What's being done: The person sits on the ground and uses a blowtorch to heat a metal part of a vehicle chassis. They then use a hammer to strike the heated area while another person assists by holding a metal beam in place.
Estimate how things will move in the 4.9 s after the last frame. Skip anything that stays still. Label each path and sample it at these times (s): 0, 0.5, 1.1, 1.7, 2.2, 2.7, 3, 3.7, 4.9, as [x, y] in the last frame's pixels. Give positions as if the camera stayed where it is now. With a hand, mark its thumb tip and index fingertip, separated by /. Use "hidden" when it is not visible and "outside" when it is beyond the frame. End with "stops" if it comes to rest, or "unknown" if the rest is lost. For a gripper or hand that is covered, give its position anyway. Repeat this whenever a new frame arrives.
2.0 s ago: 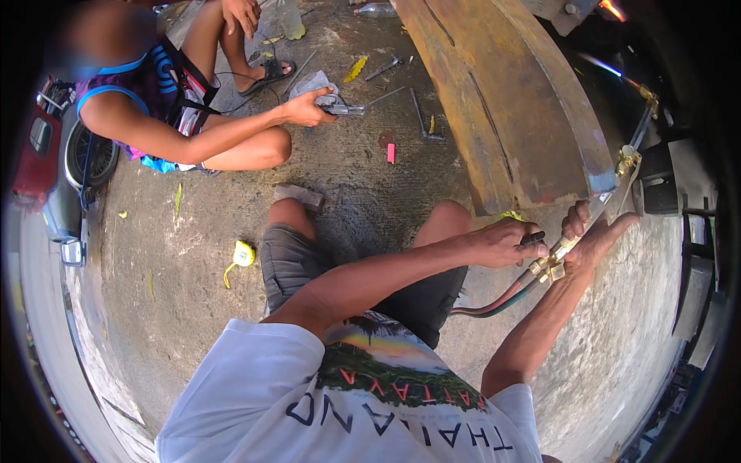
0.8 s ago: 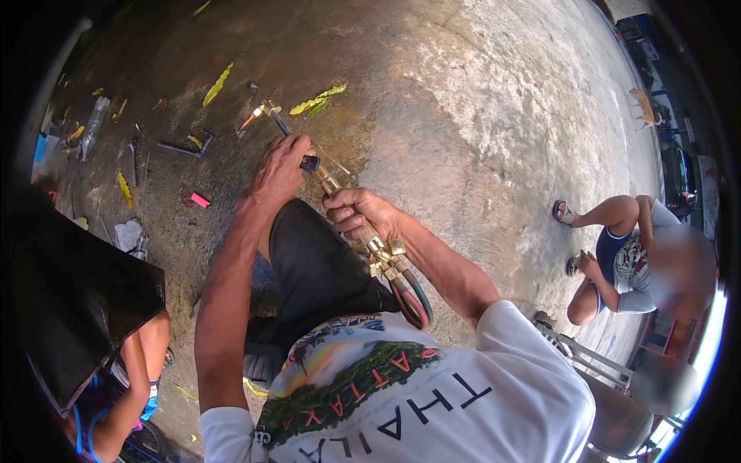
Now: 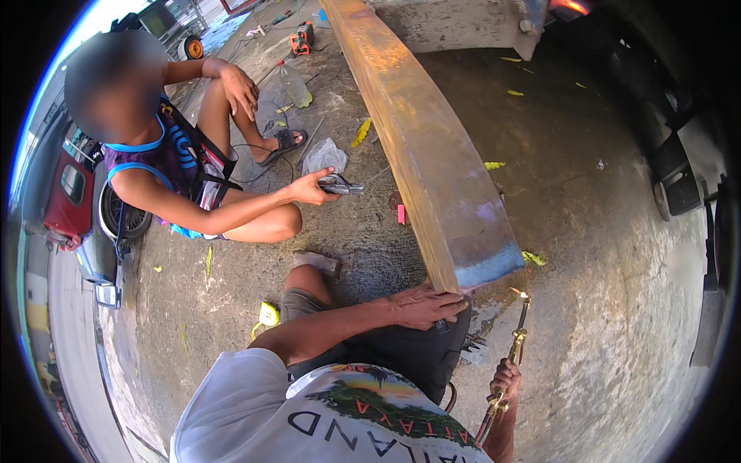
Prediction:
brass cutting torch: [513, 359] [471, 377] [500, 373] [551, 361] stops
ball-peen hammer: hidden hidden hidden hidden [464, 347] [643, 158] [583, 60] [569, 69] [640, 86]
small black flashlight: [397, 281] [344, 275] [259, 297] [285, 283] [290, 316] [396, 242] [399, 243] [403, 278] [407, 264]
left hand: [431, 316]/[462, 303] [333, 286]/[345, 267] [265, 293]/[263, 299] [290, 276]/[292, 268] [320, 285]/[326, 248] [493, 245]/[498, 190] [499, 247]/[476, 214] [493, 265]/[453, 232] [493, 245]/[450, 220]
right hand: [509, 362]/[510, 366] [489, 390]/[491, 395] [486, 384]/[491, 388] [449, 370]/[460, 366] [452, 340]/[455, 341] [628, 166]/[589, 150] [580, 75]/[543, 76] [555, 76]/[525, 90] [639, 106]/[598, 109]

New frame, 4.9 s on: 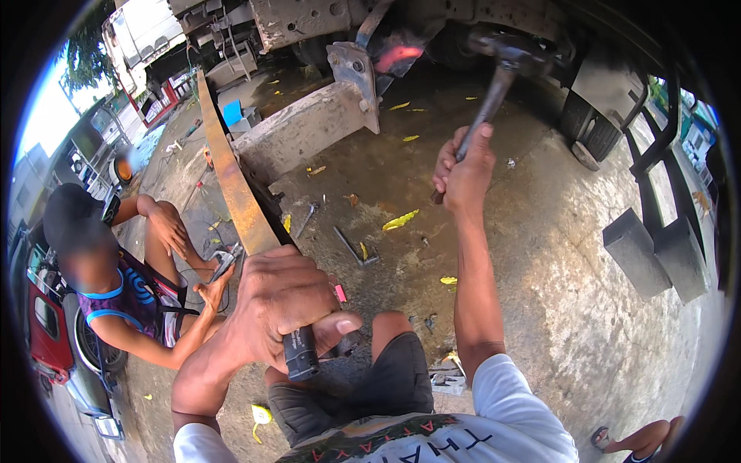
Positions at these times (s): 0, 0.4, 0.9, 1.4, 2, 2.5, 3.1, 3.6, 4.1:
ball-peen hammer: [491, 102] [417, 101] [614, 134] [466, 132] [416, 115] [606, 151] [632, 168] [486, 114] [426, 107]
small black flashlight: [300, 351] [309, 362] [306, 374] [311, 345] [311, 345] [315, 375] [313, 361] [314, 348] [310, 347]
left hand: [356, 322]/[322, 315] [360, 330]/[318, 325] [355, 339]/[315, 334] [360, 323]/[318, 316] [357, 323]/[317, 317] [364, 343]/[318, 337] [358, 331]/[315, 328] [355, 324]/[316, 319] [352, 324]/[313, 322]
right hand: [493, 123]/[457, 147] [416, 118]/[403, 152] [604, 145]/[547, 112] [464, 156]/[449, 181] [413, 143]/[401, 162] [563, 146]/[519, 111] [584, 160]/[537, 123] [478, 138]/[456, 164] [423, 126]/[410, 157]

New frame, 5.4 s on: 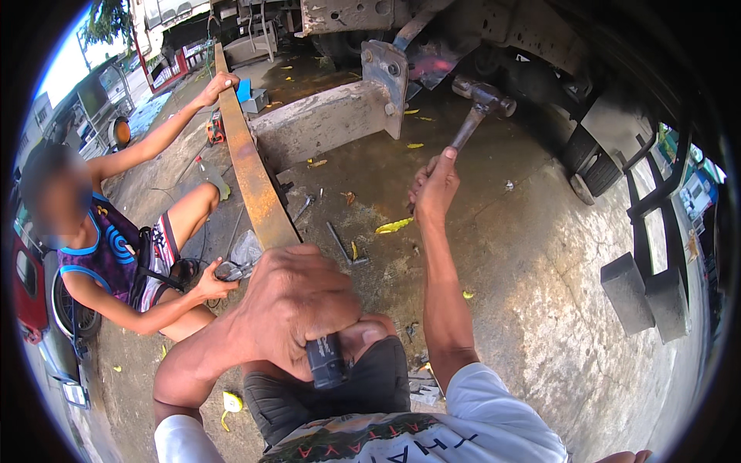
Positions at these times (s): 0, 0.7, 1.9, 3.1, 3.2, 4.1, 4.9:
ball-peen hammer: [467, 131] [479, 141] [547, 174] [498, 212] [510, 216] [555, 242] [445, 137]
small black flashlight: [325, 360] [324, 360] [325, 371] [305, 360] [303, 362] [307, 359] [314, 349]
right hand: [448, 141]/[428, 166] [464, 155]/[443, 178] [512, 161]/[479, 146] [498, 211]/[474, 216] [516, 221]/[491, 222] [558, 245]/[536, 221] [473, 152]/[446, 156]

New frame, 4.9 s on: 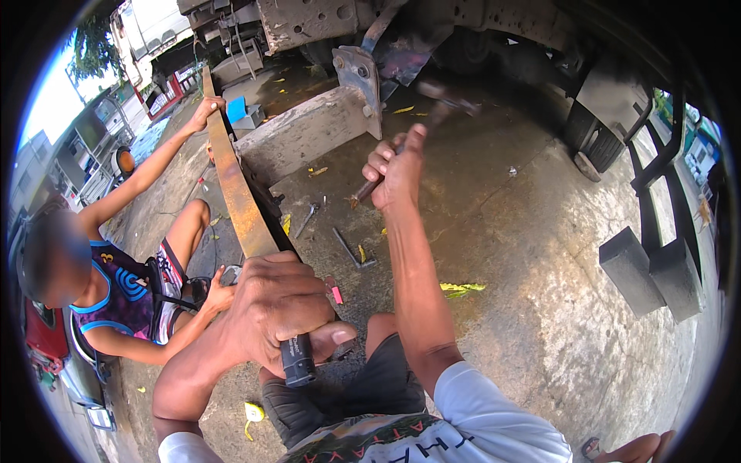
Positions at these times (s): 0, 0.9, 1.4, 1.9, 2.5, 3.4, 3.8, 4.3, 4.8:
brass cutting torch: hidden [441, 367] [441, 367] [441, 367] [464, 388] [471, 394] [468, 406] [462, 372] [451, 321]
ball-peen hammer: [419, 131] [404, 90] [522, 134] [404, 91] [425, 312] hidden hidden hidden hidden
small black flashlight: [298, 360] [299, 370] [301, 369] [301, 373] [293, 365] [227, 399] [324, 408] [412, 414] [413, 385]
left hand: [343, 333]/[308, 326] [343, 343]/[306, 332] [346, 341]/[309, 331] [348, 340]/[309, 332] [340, 337]/[306, 328] [239, 369]/[242, 334] [329, 405]/[336, 398] [414, 420]/[421, 413] [428, 389]/[432, 373]
right hand: [450, 141]/[422, 150] [410, 109]/[407, 130] [502, 143]/[475, 149] [415, 114]/[414, 143] [427, 324]/[431, 328] [469, 416]/[484, 407] [460, 423]/[466, 425] [453, 399]/[457, 398] [490, 330]/[454, 321]

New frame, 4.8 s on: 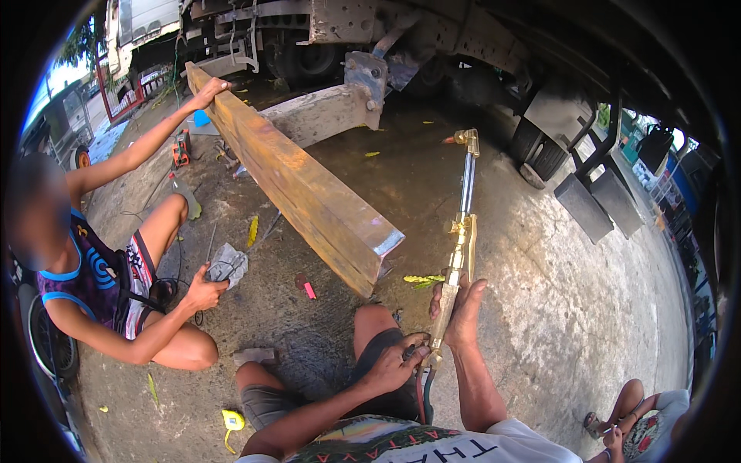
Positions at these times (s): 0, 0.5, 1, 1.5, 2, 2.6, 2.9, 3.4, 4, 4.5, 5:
brass cutting torch: [457, 255] [462, 256] [490, 203] [543, 191] [461, 255] [463, 263] [458, 264] [458, 252] [472, 230] [492, 171] [482, 162]
small black flashlight: [410, 352] [399, 352] [378, 327] [361, 333] [403, 327] [419, 275] [436, 245] [436, 244] [449, 209] [443, 226] [411, 248]
left hand: [427, 350]/[425, 340] [421, 356]/[414, 357] [392, 320]/[396, 334] [378, 325]/[380, 338] [419, 321]/[412, 325] [434, 272]/[420, 263] [440, 250]/[429, 241] [448, 233]/[436, 249] [460, 199]/[449, 222] [460, 212]/[441, 210] [427, 237]/[411, 222]
right hand: [480, 275]/[445, 279] [494, 270]/[444, 276] [466, 196]/[435, 214] [432, 161]/[406, 183] [476, 241]/[442, 255] [469, 255]/[437, 269] [461, 268]/[431, 282] [467, 276]/[438, 288] [481, 249]/[452, 263] [491, 166]/[454, 186] [459, 142]/[426, 164]

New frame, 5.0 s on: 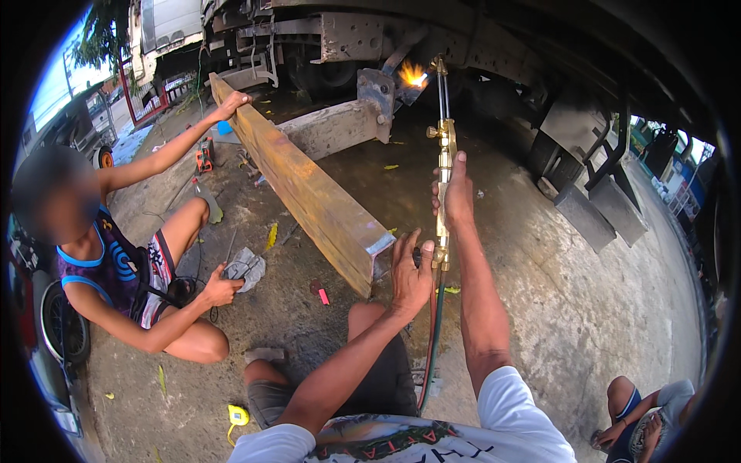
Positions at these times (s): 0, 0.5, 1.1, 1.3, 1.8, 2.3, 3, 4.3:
small black flashlight: [417, 256] [438, 266] [434, 263] [409, 245] [413, 235] [409, 231] [418, 155] [407, 252]
left hand: [432, 245]/[419, 231] [442, 265]/[433, 243] [444, 259]/[432, 242] [423, 233]/[414, 231] [426, 225]/[428, 240] [423, 218]/[418, 223] [430, 139]/[424, 139] [419, 243]/[401, 230]
right hand: [464, 153]/[434, 175] [461, 155]/[434, 177] [461, 157]/[434, 179] [462, 157]/[435, 180] [464, 160]/[435, 181] [467, 161]/[438, 183] [463, 171]/[436, 193] [457, 162]/[432, 183]

